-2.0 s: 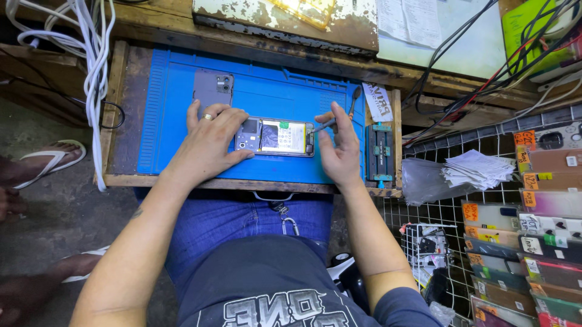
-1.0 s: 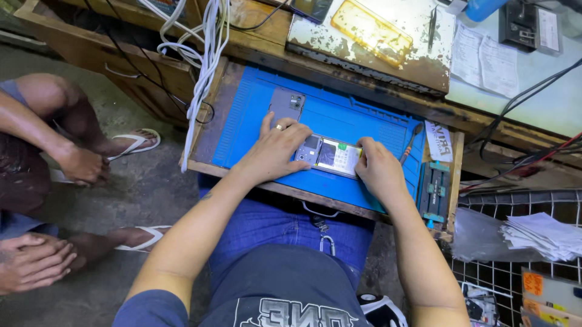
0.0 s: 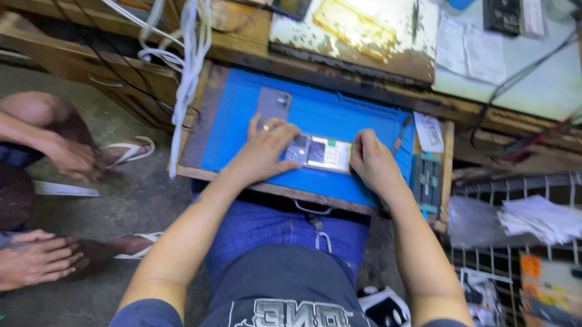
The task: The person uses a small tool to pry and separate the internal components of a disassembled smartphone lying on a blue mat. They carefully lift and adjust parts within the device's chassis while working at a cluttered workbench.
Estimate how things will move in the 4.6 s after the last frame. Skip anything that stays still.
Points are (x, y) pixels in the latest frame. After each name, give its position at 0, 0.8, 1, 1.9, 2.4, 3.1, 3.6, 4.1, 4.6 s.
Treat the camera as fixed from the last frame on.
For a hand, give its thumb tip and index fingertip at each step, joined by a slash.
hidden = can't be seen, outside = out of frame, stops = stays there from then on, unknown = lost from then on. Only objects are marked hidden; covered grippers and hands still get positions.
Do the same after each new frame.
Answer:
small grey precision screwdriver: hidden (334, 155) (367, 152) (367, 157) (359, 157) (385, 155) (380, 159) stops
left hand: (296, 165)/(296, 131) (304, 161)/(302, 157) (276, 130)/(276, 126) outside/(399, 322) outside outside (301, 172)/(300, 150) (297, 169)/(299, 134) (297, 169)/(297, 130)
right hand: (355, 147)/(359, 139) (323, 161)/(326, 151) (361, 153)/(358, 143) (365, 163)/(364, 147) (360, 160)/(357, 146) (399, 147)/(405, 136) (387, 153)/(392, 145) (386, 155)/(392, 145) (375, 157)/(385, 144)

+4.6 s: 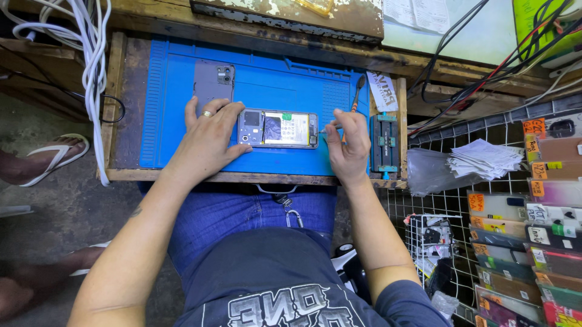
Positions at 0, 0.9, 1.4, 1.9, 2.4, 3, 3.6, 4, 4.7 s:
small grey precision screwdriver: (330, 128) (326, 124) (312, 126) (314, 122) (280, 128) (292, 131) (350, 135) (335, 139) (331, 135)
left hand: (247, 150)/(240, 105) (247, 149)/(241, 106) (248, 152)/(241, 106) (247, 153)/(239, 107) (263, 147)/(261, 137) (235, 130)/(232, 127) (224, 117)/(222, 105) (252, 149)/(250, 108) (251, 148)/(246, 105)
right hand: (328, 126)/(337, 111) (325, 130)/(320, 110) (318, 134)/(308, 119) (316, 132)/(313, 116) (266, 142)/(267, 118) (287, 137)/(286, 116) (350, 131)/(366, 116) (334, 133)/(345, 118) (338, 129)/(341, 116)

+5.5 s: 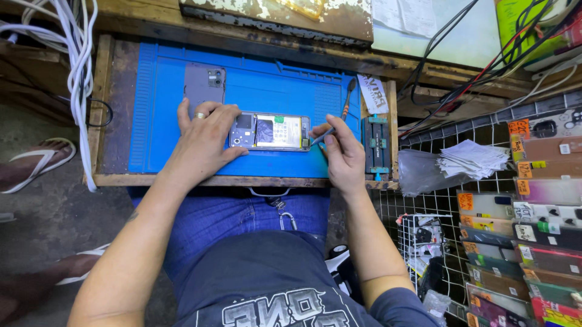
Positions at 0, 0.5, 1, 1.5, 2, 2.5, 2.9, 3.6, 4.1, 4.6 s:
small grey precision screwdriver: (322, 136) (323, 136) (321, 139) (333, 141) (331, 145) (337, 147) (343, 147) (348, 149) (348, 148) (342, 148)
left hand: (243, 154)/(237, 113) (242, 155)/(235, 114) (242, 155)/(235, 115) (245, 156)/(241, 121) (271, 154)/(270, 142) (309, 150)/(306, 147) (308, 144)/(304, 144) (309, 146)/(305, 143) (310, 150)/(309, 145) (207, 116)/(204, 113)
right hand: (325, 138)/(327, 117) (327, 136)/(331, 117) (323, 141)/(325, 120) (328, 146)/(345, 124) (326, 150)/(343, 128) (331, 151)/(350, 131) (338, 149)/(360, 131) (340, 152)/(362, 134) (340, 153)/(361, 133) (334, 152)/(356, 131)

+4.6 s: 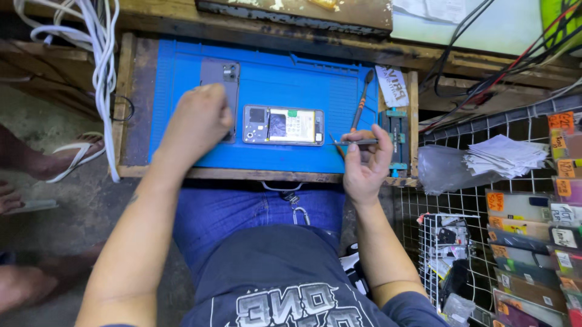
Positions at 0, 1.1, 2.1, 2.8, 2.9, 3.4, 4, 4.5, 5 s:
small grey precision screwdriver: (360, 143) (333, 139) (336, 136) (334, 135) (332, 134) (334, 133) (335, 134) (346, 136) (342, 124)
left hand: (224, 107)/(221, 104) (249, 150)/(247, 106) (251, 147)/(246, 104) (252, 149)/(247, 105) (251, 148)/(247, 105) (251, 147)/(245, 103) (251, 148)/(246, 104) (251, 147)/(246, 103) (252, 146)/(247, 99)
right hand: (352, 146)/(376, 125) (334, 139)/(338, 131) (342, 131)/(347, 120) (335, 133)/(340, 119) (335, 138)/(336, 119) (326, 138)/(339, 118) (336, 138)/(345, 114) (338, 140)/(364, 118) (333, 120)/(333, 101)

